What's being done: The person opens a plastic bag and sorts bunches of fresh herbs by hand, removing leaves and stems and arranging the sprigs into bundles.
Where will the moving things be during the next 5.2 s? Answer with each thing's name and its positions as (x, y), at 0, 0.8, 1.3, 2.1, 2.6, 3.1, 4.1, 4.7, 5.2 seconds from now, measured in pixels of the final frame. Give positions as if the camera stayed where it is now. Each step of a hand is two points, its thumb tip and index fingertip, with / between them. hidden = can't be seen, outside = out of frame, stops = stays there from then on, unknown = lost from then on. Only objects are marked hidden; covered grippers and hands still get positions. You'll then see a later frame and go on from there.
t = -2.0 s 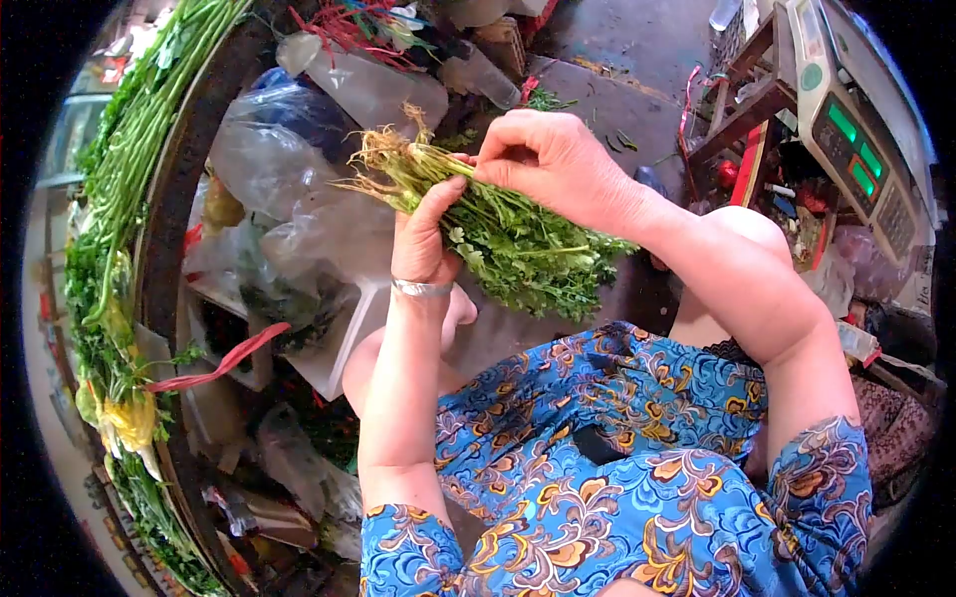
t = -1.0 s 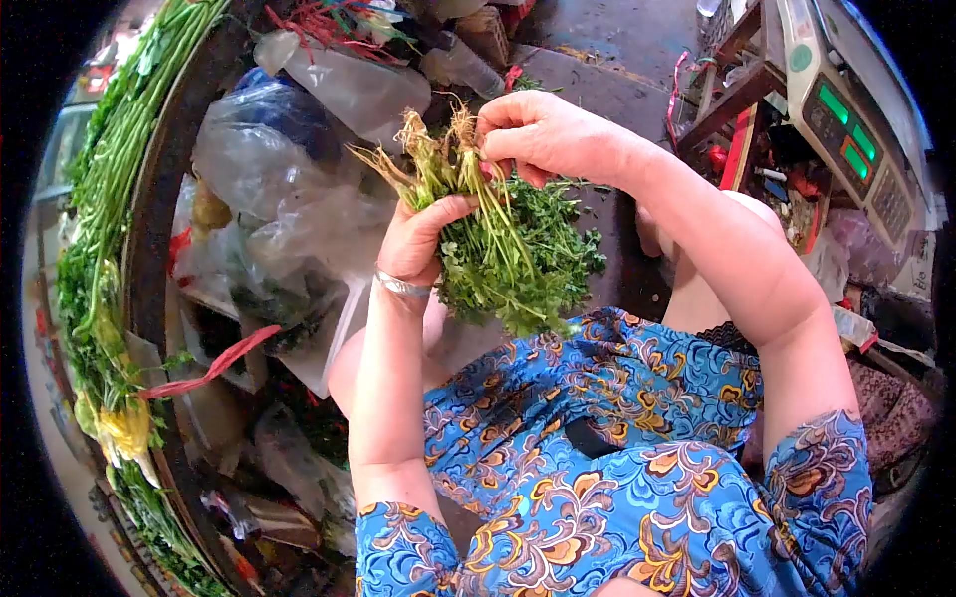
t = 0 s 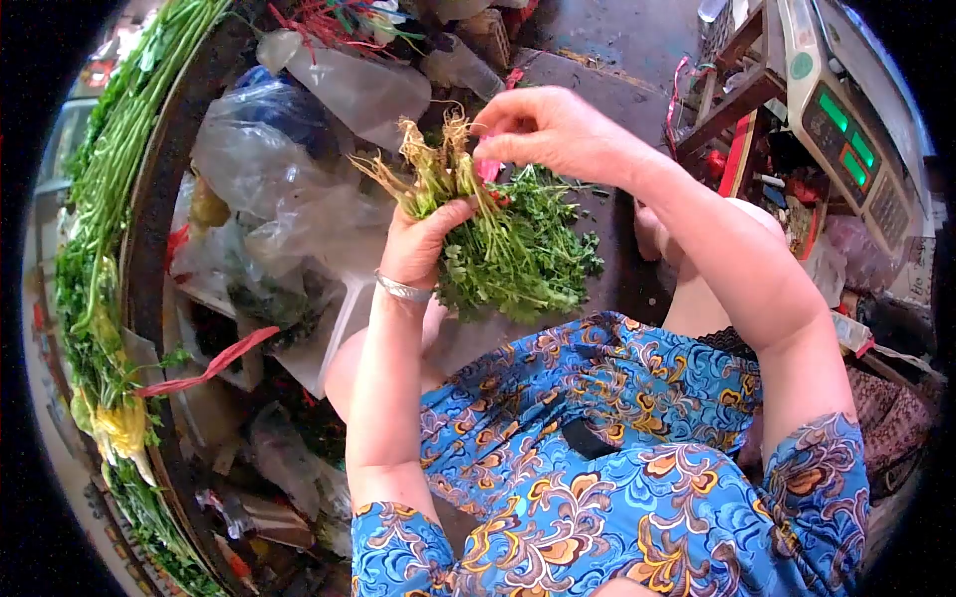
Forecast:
bunch of cilantro with roots: (466, 221) (498, 255) (490, 262) (483, 244) (468, 222) (473, 231) (471, 251) (423, 227) (429, 216)
left hand: (470, 204)/(466, 168) (520, 234)/(522, 205) (515, 234)/(523, 212) (491, 212)/(503, 188) (436, 210)/(448, 145) (432, 194)/(442, 146) (411, 219)/(456, 127) (373, 172)/(373, 162) (391, 161)/(401, 172)
right hand: (488, 152)/(484, 141) (460, 186)/(454, 178) (522, 43)/(514, 51) (483, 123)/(477, 86) (466, 202)/(461, 164) (466, 161)/(444, 207) (469, 248)/(457, 264) (469, 229)/(458, 238) (463, 227)/(440, 184)

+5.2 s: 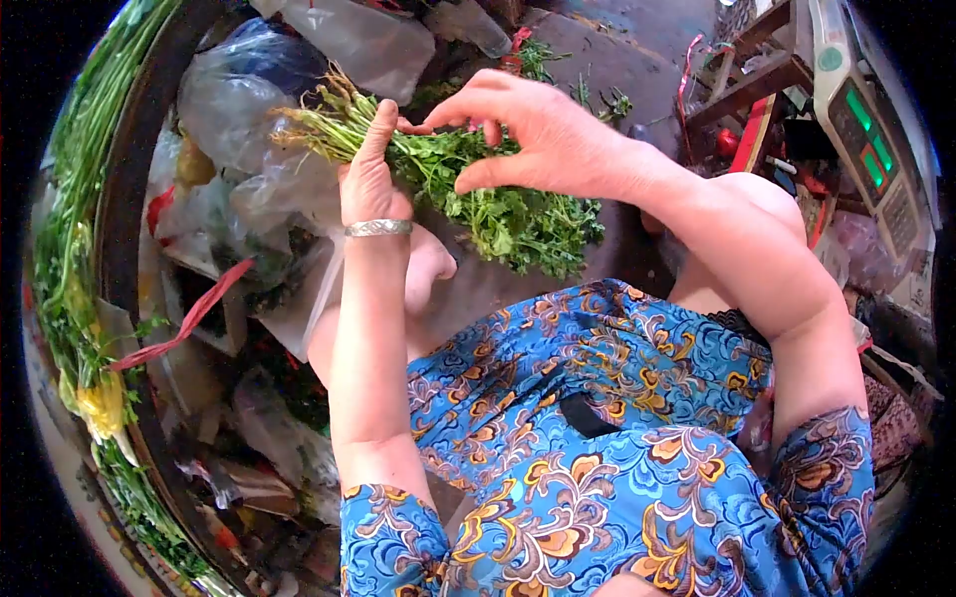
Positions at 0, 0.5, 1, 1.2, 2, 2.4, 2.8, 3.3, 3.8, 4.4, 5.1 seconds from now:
bunch of cilantro with roots: (426, 164) (414, 162) (349, 179) (350, 184) (310, 212) (297, 231) (309, 223) (312, 223) (319, 223) (315, 219) (327, 224)
small cilantro leaf scrap: hidden (496, 111) (564, 93) hidden hidden hidden hidden hidden hidden hidden hidden
left hand: (386, 103)/(397, 115) (358, 119)/(381, 113) (304, 147)/(307, 149) (308, 138)/(309, 143) (281, 163)/(281, 174) (267, 190)/(275, 182) (268, 184)/(284, 191) (271, 184)/(283, 195) (277, 185)/(288, 187) (296, 170)/(292, 167) (288, 188)/(299, 194)
right hand: (467, 173)/(443, 124) (513, 94)/(510, 98) (565, 48)/(563, 49) (573, 87)/(563, 60) (588, 147)/(582, 137) (555, 212)/(549, 205) (518, 240)/(506, 228) (481, 168)/(483, 173) (530, 249)/(524, 227) (525, 210)/(523, 200) (507, 249)/(494, 230)

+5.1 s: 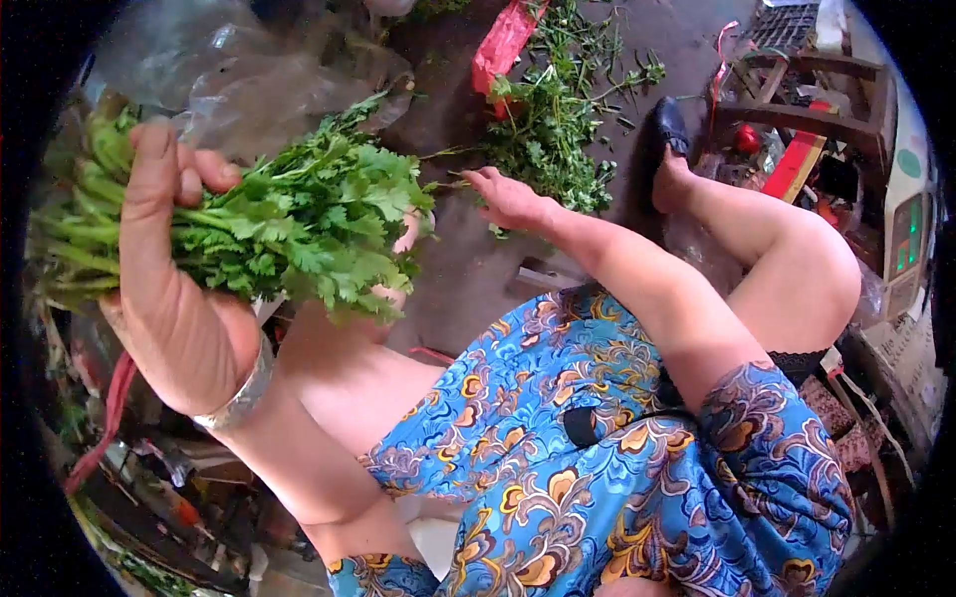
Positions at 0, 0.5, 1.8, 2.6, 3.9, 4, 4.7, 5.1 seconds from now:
bunch of cilantro with roots: (239, 221) (225, 213) (631, 85) (315, 100) (502, 110) (559, 125) (618, 112) (355, 64)
single cilantro sprig: (485, 182) (500, 170) (678, 63) (662, 83) outside (828, 14) (693, 73) (746, 56)
left hand: (147, 144)/(176, 151) (170, 166)/(191, 95) outside unknown
right hand: (483, 207)/(469, 180) (505, 162)/(505, 154) (747, 45)/(694, 3) (699, 141)/(663, 106) unknown

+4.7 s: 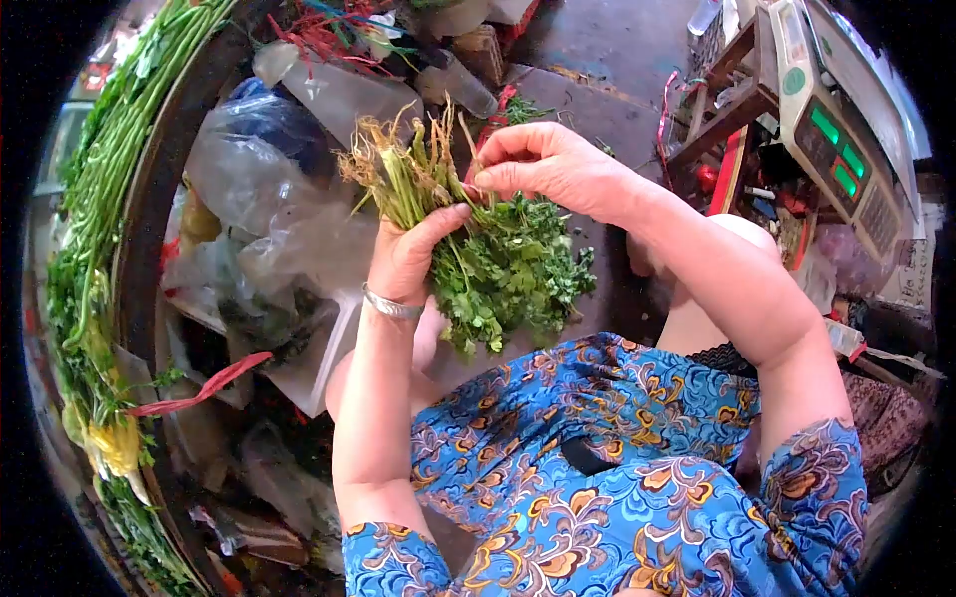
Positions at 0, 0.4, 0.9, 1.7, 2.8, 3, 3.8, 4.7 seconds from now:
bunch of cilantro with roots: (445, 231) (362, 244) (376, 243) (478, 217) (414, 225) (436, 206) (440, 155) (492, 99)
single cilantro sprig: (478, 197) (544, 150) hidden hidden hidden hidden hidden hidden
left hand: (455, 208)/(459, 185) (329, 216)/(335, 192) (373, 222)/(375, 177) (485, 208)/(479, 158) (472, 207)/(477, 192) (448, 209)/(474, 142) (483, 183)/(488, 193) (493, 216)/(496, 219)
right hand: (483, 177)/(476, 179) (565, 73)/(568, 71) (508, 154)/(510, 121) (466, 133)/(452, 145) (516, 246)/(528, 229) (516, 222)/(525, 205) (528, 178)/(528, 160) (530, 149)/(556, 150)

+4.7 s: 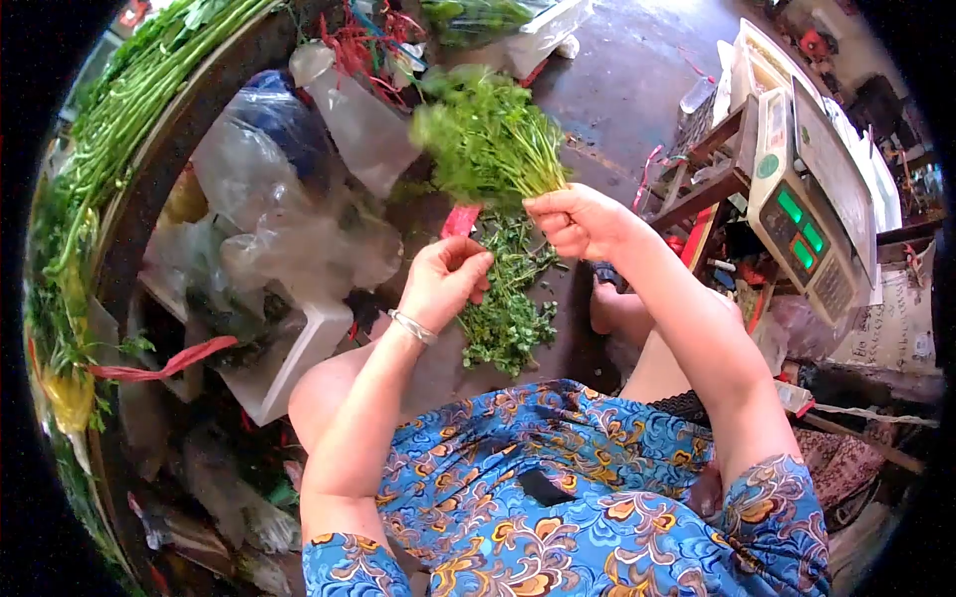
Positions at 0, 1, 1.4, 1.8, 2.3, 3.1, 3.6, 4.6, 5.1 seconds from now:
bunch of cilantro with roots: (508, 152) (486, 281) (363, 239) (326, 251) (312, 265) (396, 251) (476, 262) (434, 285) (435, 278)
thin red plastic tie: hidden hidden hidden (369, 66) (368, 94) (433, 247) (458, 223) (449, 229) (484, 237)
left hand: (489, 257)/(490, 260) (514, 293)/(512, 267) (376, 208)/(367, 208) (336, 219)/(331, 222) (316, 225)/(315, 224) (426, 239)/(423, 232) (483, 237)/(487, 218) (508, 276)/(508, 242) (483, 247)/(484, 243)
right hand: (532, 203)/(554, 208) (536, 272)/(526, 250) (477, 183)/(471, 143) (384, 112)/(388, 79) (386, 122)/(389, 128) (464, 256)/(464, 247) (504, 221)/(487, 222) (505, 253)/(495, 245) (502, 238)/(505, 233)

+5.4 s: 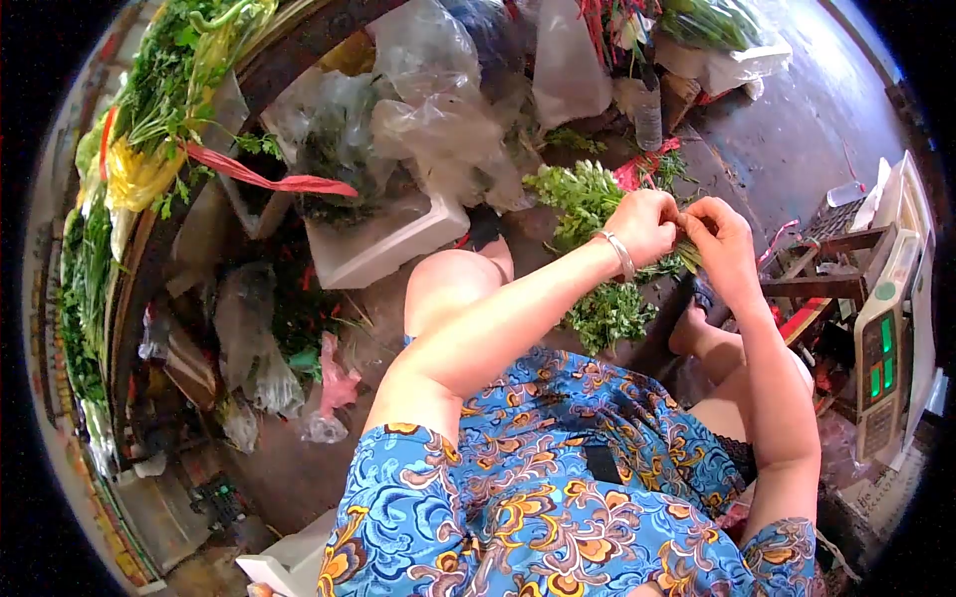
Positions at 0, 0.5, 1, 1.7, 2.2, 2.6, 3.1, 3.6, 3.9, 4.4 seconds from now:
bunch of cilantro with roots: (612, 216) (620, 208) (697, 200) (663, 273) (666, 255) (665, 264) (664, 258) (666, 249) (668, 257) (667, 263)
left hand: (672, 225)/(674, 222) (682, 225)/(679, 216) (686, 220)/(702, 207) (676, 215)/(675, 223) (680, 213)/(678, 219) (689, 214)/(682, 220) (680, 202)/(666, 211) (670, 177)/(664, 193) (684, 209)/(681, 209) (682, 227)/(677, 223)
right hand: (688, 219)/(692, 220) (695, 210)/(697, 209) (709, 196)/(708, 196) (693, 226)/(695, 223) (692, 222)/(697, 222) (701, 219)/(704, 227) (724, 209)/(710, 199) (724, 204)/(721, 215) (722, 201)/(705, 198) (691, 208)/(683, 211)

